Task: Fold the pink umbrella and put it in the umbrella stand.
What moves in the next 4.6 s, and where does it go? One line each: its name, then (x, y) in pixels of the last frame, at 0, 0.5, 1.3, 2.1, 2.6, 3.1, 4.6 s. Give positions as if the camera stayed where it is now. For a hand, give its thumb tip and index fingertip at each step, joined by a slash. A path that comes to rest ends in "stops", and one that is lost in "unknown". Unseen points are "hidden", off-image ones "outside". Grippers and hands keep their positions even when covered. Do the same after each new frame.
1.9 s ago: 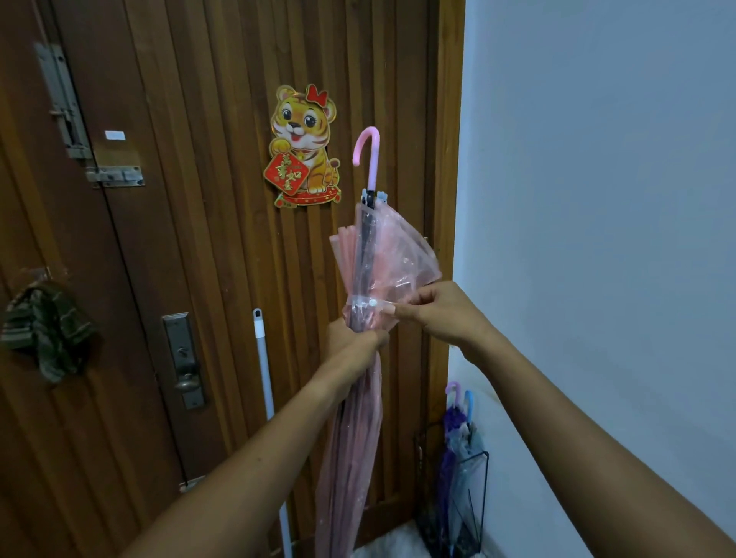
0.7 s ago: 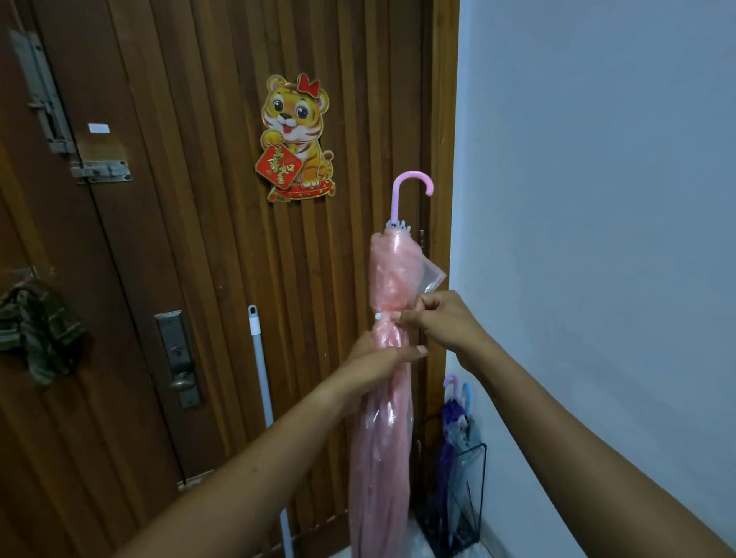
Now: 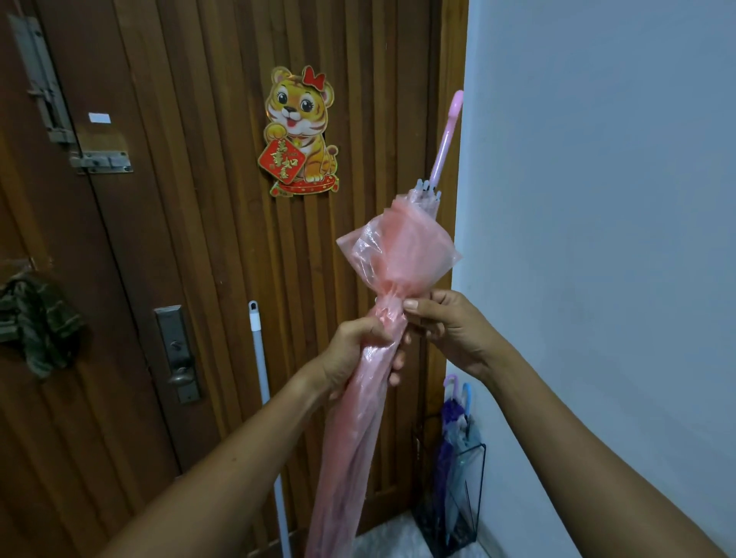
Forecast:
left hand: (397, 335)/(409, 342) (376, 314)/(374, 298) (396, 333)/(369, 317) (407, 331)/(383, 297) (378, 323)/(376, 295) (386, 326)/(386, 301) (383, 306)/(393, 289)
right hand: (401, 303)/(396, 312) (390, 301)/(387, 305) (393, 305)/(399, 316) (393, 304)/(398, 310) (384, 306)/(384, 308) (391, 302)/(387, 298) (391, 294)/(391, 299)

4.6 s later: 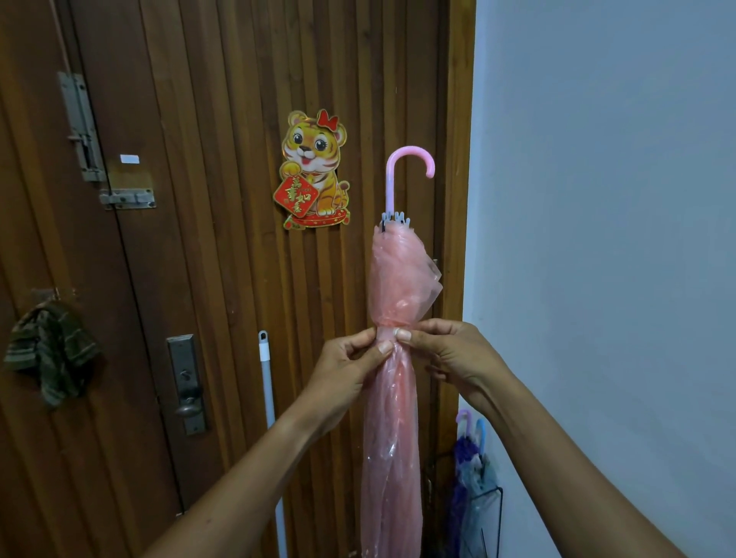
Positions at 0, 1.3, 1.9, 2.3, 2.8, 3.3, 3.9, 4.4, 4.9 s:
pink umbrella: (394, 368) (407, 344) (415, 351) (437, 357) (461, 347) (456, 382) (451, 462) (450, 470) (445, 455)
left hand: (390, 343)/(400, 326) (392, 316)/(411, 335) (407, 331)/(420, 330) (429, 325)/(424, 313) (455, 334)/(457, 327) (454, 373)/(456, 369) (447, 455)/(451, 454) (444, 461)/(448, 461) (436, 439)/(436, 434)
right hand: (398, 332)/(398, 336) (403, 321)/(411, 316) (418, 334)/(420, 324) (435, 340)/(439, 325) (464, 341)/(461, 330) (455, 375)/(454, 368) (455, 462)/(453, 454) (449, 464)/(454, 460) (449, 446)/(459, 441)

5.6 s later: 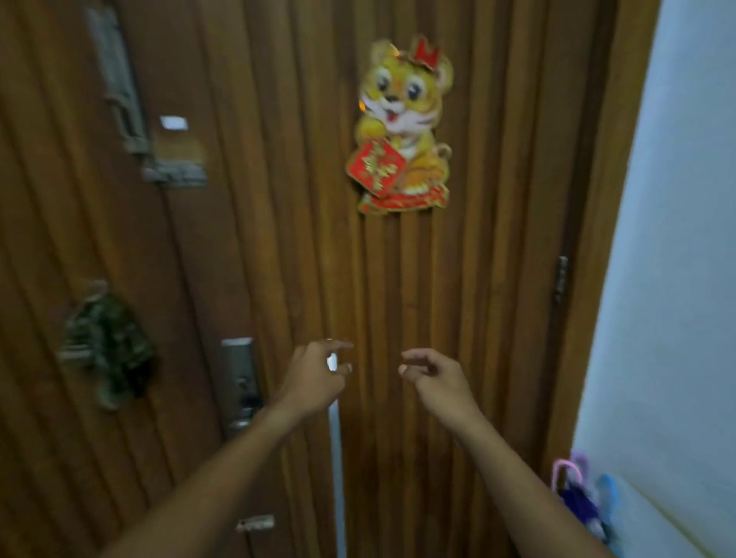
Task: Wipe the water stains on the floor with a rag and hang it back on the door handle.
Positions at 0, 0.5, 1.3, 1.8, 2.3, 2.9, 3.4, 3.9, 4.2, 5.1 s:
green plaid rag: (108, 347) (108, 347) (135, 322) (315, 398) outside outside outside outside outside outside
left hand: (348, 368)/(354, 348) (118, 314)/(121, 299) (109, 271)/(101, 274) (303, 333)/(302, 336) outside/(587, 536) outside outside outside outside outside
right hand: (400, 368)/(399, 358) (163, 324)/(159, 319) (175, 291)/(166, 299) (333, 333)/(330, 347) outside outside outside outside outside outside

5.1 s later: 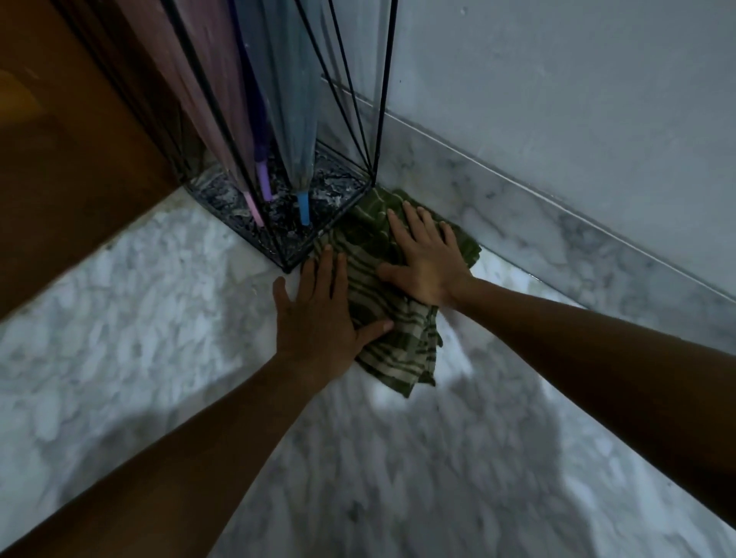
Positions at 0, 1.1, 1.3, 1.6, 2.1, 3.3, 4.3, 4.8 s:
green plaid rag: (385, 293) (232, 388) (203, 368) (166, 323) (143, 313) (468, 327) (350, 345) (270, 412)
left hand: (392, 316)/(338, 249) (217, 441)/(166, 333) (184, 422)/(143, 315) (151, 372)/(93, 288) (134, 364)/(71, 290) (461, 392)/(428, 279) (326, 422)/(288, 302) (247, 485)/(212, 391)
right hand: (376, 265)/(391, 209) (231, 415)/(225, 318) (195, 393)/(197, 297) (151, 346)/(162, 251) (126, 332)/(135, 235) (472, 363)/(477, 266) (338, 386)/(365, 283) (281, 456)/(265, 351)

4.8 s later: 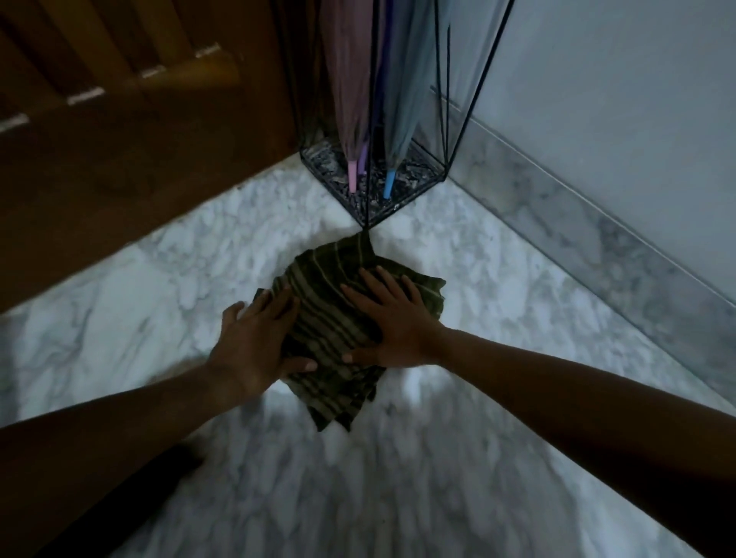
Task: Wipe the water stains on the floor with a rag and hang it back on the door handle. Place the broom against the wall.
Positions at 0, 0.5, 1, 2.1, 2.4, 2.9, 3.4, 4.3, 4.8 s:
green plaid rag: (339, 324) (362, 302) hidden hidden hidden hidden hidden hidden hidden
broom with gray handle and orange head: (138, 495) (138, 495) (138, 495) (138, 495) (138, 495) (138, 495) (138, 495) (138, 495) outside
left hand: (320, 363)/(298, 303) (322, 277)/(311, 291) unknown
right hand: (343, 355)/(342, 282) (414, 295)/(407, 301) unknown

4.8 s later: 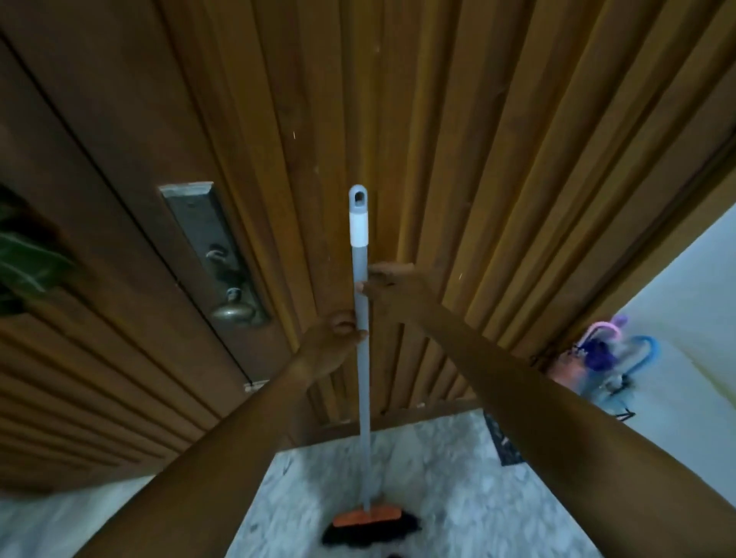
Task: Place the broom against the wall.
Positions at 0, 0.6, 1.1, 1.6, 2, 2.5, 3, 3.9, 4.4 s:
broom with gray handle and orange head: (376, 383) (440, 503) outside hidden hidden hidden hidden hidden hidden

